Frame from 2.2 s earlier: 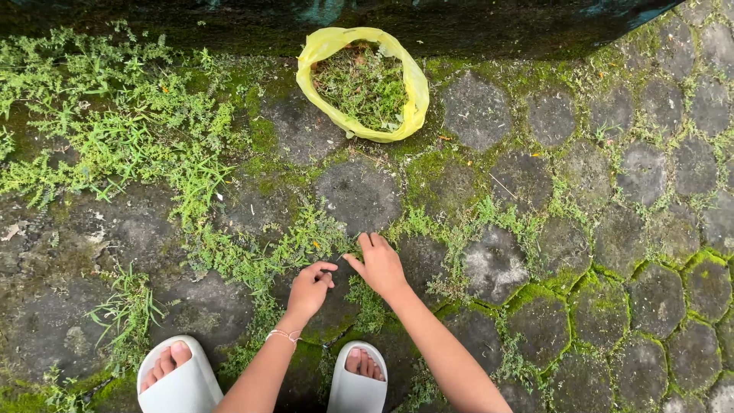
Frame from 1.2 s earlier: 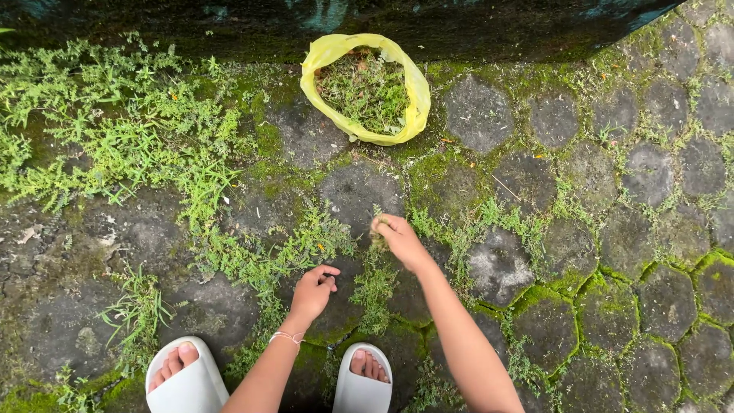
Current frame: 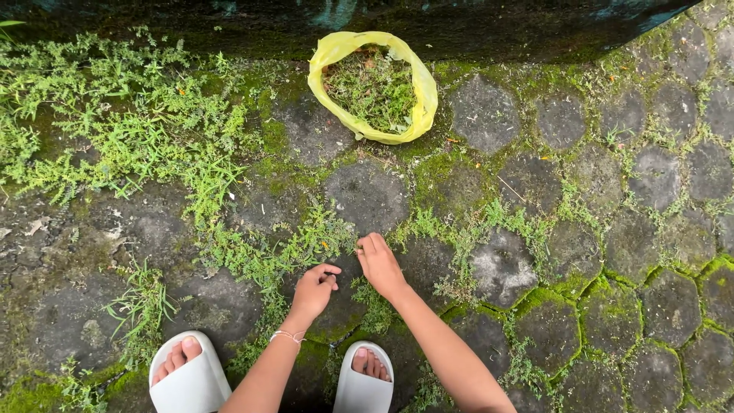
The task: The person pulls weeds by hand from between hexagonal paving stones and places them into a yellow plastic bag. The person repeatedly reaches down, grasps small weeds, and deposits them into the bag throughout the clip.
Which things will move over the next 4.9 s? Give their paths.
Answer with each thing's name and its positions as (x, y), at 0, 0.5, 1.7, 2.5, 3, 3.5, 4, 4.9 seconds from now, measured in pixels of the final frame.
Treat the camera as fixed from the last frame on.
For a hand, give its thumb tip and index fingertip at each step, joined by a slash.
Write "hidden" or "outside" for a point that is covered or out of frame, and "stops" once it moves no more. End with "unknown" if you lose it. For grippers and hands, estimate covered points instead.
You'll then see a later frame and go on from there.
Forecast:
small bunch of green weeds: hidden (379, 198) hidden (361, 279) (360, 280) (356, 278) stops
left hand: (333, 279)/(341, 275) (334, 277)/(344, 273) (353, 276)/(359, 266) (366, 280)/(374, 277) (364, 281)/(374, 277) (359, 279)/(368, 276) (365, 279)/(373, 272) (353, 258)/(369, 259)
right hand: (359, 251)/(359, 248) (373, 198)/(369, 194) (411, 192)/(412, 196) (420, 230)/(423, 222) (422, 225)/(424, 222) (426, 222)/(425, 224) (489, 214)/(486, 209) (435, 231)/(438, 225)

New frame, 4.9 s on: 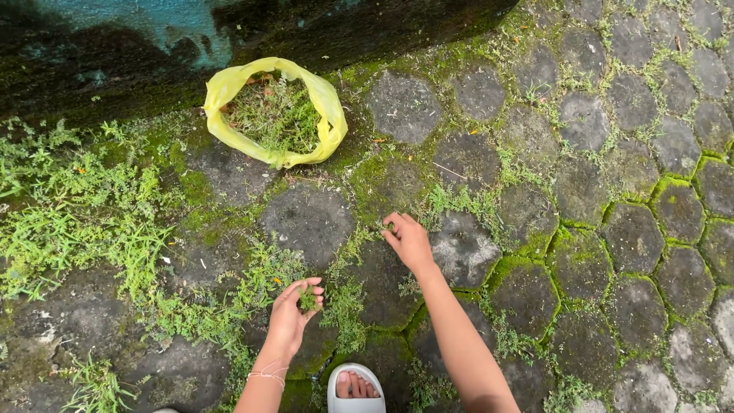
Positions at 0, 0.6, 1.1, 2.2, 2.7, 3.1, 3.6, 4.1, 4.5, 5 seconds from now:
small bunch of weed sprigs: (389, 227) hidden hidden (413, 236) (407, 234) (403, 233) (412, 221) (392, 230) (375, 236) (370, 234)
right hand: (381, 233)/(383, 226) (423, 212)/(422, 209) (404, 233)/(405, 238) (403, 237)/(402, 239) (409, 220)/(405, 221) (387, 238)/(392, 233) (405, 223)/(400, 215) (378, 228)/(375, 229) (363, 245)/(361, 229) (362, 232)/(360, 233)

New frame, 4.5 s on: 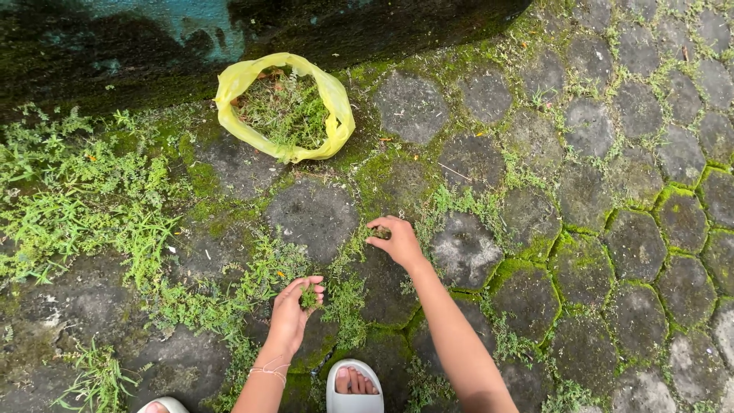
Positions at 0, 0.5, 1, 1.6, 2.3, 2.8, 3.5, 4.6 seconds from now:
small bunch of weed sprigs: (380, 233) (374, 231) (372, 241) (364, 240) (370, 238) (376, 245) (363, 242) hidden
right hand: (367, 241)/(365, 225) (366, 228)/(365, 230) (360, 249)/(353, 234) (355, 246)/(357, 247) (356, 238)/(357, 228) (363, 246)/(362, 247) (354, 245)/(354, 245) (377, 222)/(370, 223)

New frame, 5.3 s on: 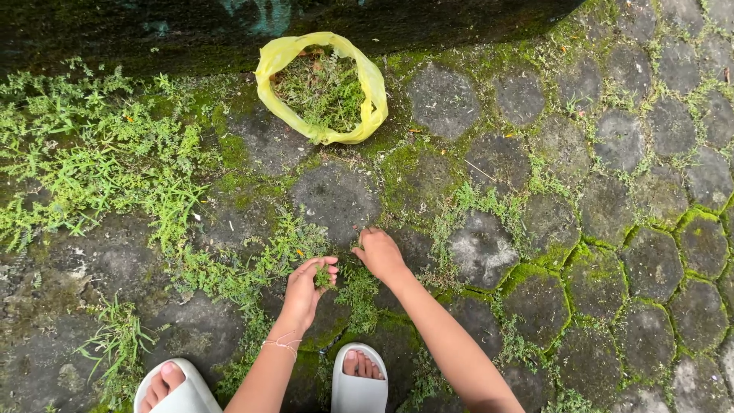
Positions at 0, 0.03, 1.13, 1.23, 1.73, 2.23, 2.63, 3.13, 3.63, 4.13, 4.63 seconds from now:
small bunch of weed sprigs: hidden hidden hidden hidden (380, 236) hidden hidden hidden (373, 253) (373, 265) hidden
right hand: (356, 254)/(363, 248) (355, 253)/(363, 249) (360, 244)/(351, 235) (361, 246)/(350, 235) (375, 238)/(370, 237) (362, 249)/(363, 249) (363, 247)/(361, 238) (356, 254)/(357, 246) (370, 255)/(363, 257) (366, 293)/(358, 279) (364, 292)/(359, 283)

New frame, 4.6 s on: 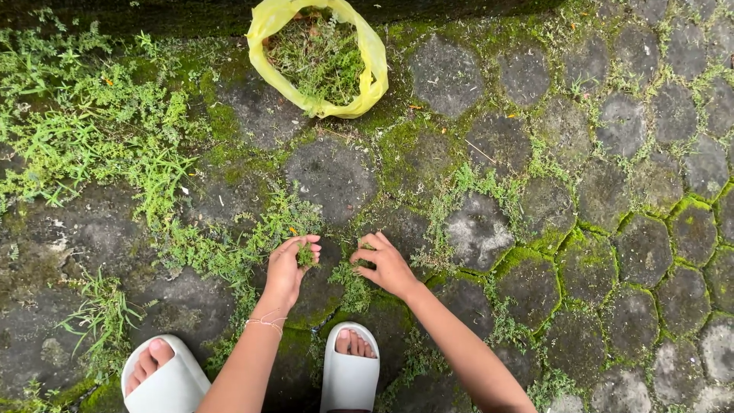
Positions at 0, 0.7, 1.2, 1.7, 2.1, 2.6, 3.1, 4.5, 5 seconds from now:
small bunch of green weeds: (305, 255) (305, 255) (306, 255) (305, 255) (304, 256) (305, 254) (300, 252) (298, 178) hidden
left hand: (302, 241)/(315, 239) (302, 242)/(315, 239) (302, 242)/(315, 239) (302, 243)/(315, 239) (300, 243)/(314, 240) (302, 241)/(316, 238) (296, 238)/(311, 236) (240, 181)/(284, 171) (284, 216)/(304, 217)
right hand: (359, 272)/(353, 263) (354, 268)/(350, 265) (348, 271)/(349, 269) (353, 264)/(360, 253) (357, 271)/(360, 270) (355, 276)/(357, 272) (360, 289)/(360, 286) (293, 188)/(283, 183) (362, 79)/(359, 89)

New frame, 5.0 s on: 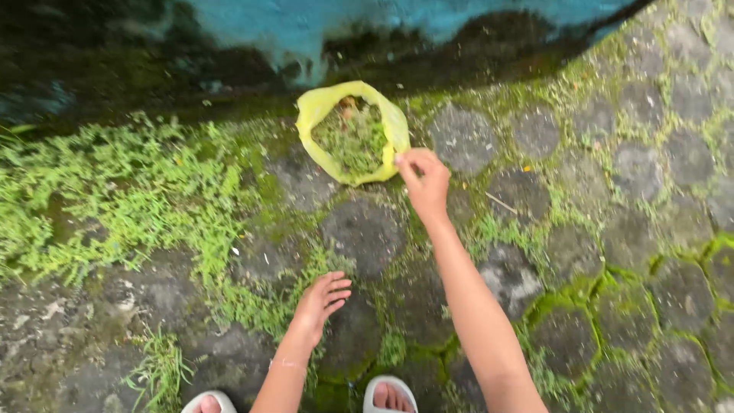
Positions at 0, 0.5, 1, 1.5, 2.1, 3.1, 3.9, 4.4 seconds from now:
left hand: (330, 274)/(346, 274) (374, 318)/(375, 324) (370, 300)/(379, 305) (368, 313)/(374, 314) (349, 338)/(359, 337) (351, 349)/(358, 347) (344, 358)/(352, 355) (348, 359)/(355, 357)
right hand: (399, 157)/(396, 164) (410, 332)/(401, 316) (403, 332)/(393, 318) (392, 331)/(394, 330) (398, 315)/(399, 319) (401, 351)/(399, 347) (388, 381)/(399, 351) (388, 361)/(391, 347)

